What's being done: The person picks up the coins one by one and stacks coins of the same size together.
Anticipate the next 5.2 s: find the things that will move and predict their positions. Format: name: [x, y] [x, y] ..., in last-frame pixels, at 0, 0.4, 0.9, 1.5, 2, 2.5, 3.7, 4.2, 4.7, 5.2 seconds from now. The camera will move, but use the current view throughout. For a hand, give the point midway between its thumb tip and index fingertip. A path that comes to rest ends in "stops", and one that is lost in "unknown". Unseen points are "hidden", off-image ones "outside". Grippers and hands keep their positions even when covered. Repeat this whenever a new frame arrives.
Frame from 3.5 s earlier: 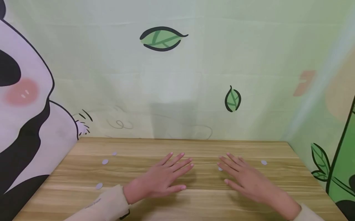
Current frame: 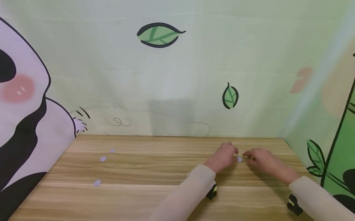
small round silver coin: [240, 159] [240, 159] [240, 158] [239, 158] [239, 159] [241, 161] [244, 169] [243, 171] [238, 174] [230, 174]
left hand: [232, 154] [232, 155] [232, 155] [230, 155] [231, 155] [230, 157] [235, 163] [233, 165] [229, 169] [222, 168]
right hand: [238, 155] [236, 156] [234, 155] [233, 155] [234, 155] [235, 157] [238, 164] [237, 166] [232, 170] [226, 169]

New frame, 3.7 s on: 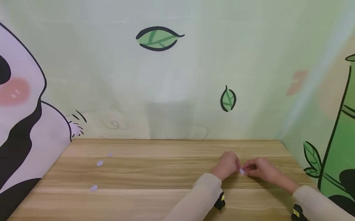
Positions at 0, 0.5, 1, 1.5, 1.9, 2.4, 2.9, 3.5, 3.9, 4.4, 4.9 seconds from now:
small round silver coin: [242, 171] [241, 173] [237, 176] [228, 176] [226, 175] [222, 175] [209, 174] [204, 173] [200, 172] [199, 172] [195, 171]
left hand: [233, 166] [231, 167] [228, 171] [221, 171] [218, 170] [215, 170] [203, 168] [199, 168] [195, 167] [193, 167] [190, 166]
right hand: [237, 166] [235, 169] [231, 172] [224, 172] [221, 172] [219, 171] [207, 169] [203, 168] [199, 168] [197, 167] [194, 166]

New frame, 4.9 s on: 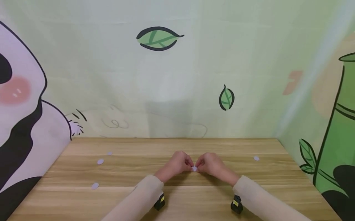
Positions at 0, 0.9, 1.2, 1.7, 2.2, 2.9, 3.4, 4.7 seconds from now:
small round silver coin: [195, 169] [185, 166] [184, 166] [181, 165] [177, 163] [173, 162] stops
left hand: [190, 164] [182, 162] [181, 162] [178, 161] [174, 160] [170, 158] stops
right hand: [194, 164] [184, 162] [184, 161] [181, 160] [178, 159] [173, 158] [172, 157] [171, 160]

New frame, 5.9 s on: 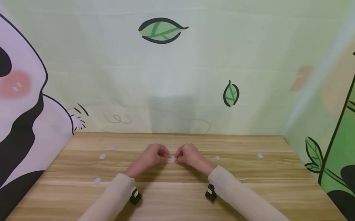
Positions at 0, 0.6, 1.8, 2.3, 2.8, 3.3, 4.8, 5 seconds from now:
left hand: [167, 154] [146, 150] [113, 155] [108, 154] [105, 154] [107, 154] stops

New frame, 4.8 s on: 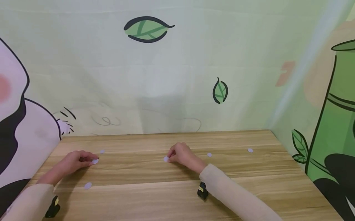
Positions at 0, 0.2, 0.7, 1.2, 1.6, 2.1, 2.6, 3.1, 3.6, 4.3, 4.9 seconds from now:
small round silver coin: [95, 161] [95, 161] [95, 161] [95, 162] [95, 162] [95, 162] [95, 160] [97, 161] [102, 161] [116, 161] [121, 159]
left hand: [100, 157] [100, 157] [101, 158] [100, 159] [100, 159] [101, 159] [101, 158] [103, 159] [107, 158] [119, 158] [125, 156]

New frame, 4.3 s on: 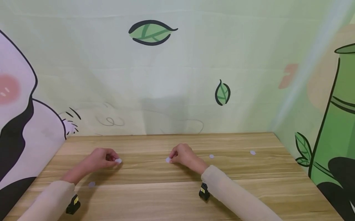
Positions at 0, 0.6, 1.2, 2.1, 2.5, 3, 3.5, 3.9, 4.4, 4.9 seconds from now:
small round silver coin: [119, 161] [124, 159] [130, 159] [137, 160] [139, 159] [143, 159] [148, 159] [151, 159] [155, 159] [158, 159]
left hand: [122, 158] [128, 156] [133, 156] [139, 157] [141, 156] [144, 156] [149, 156] [152, 156] [155, 156] [158, 156]

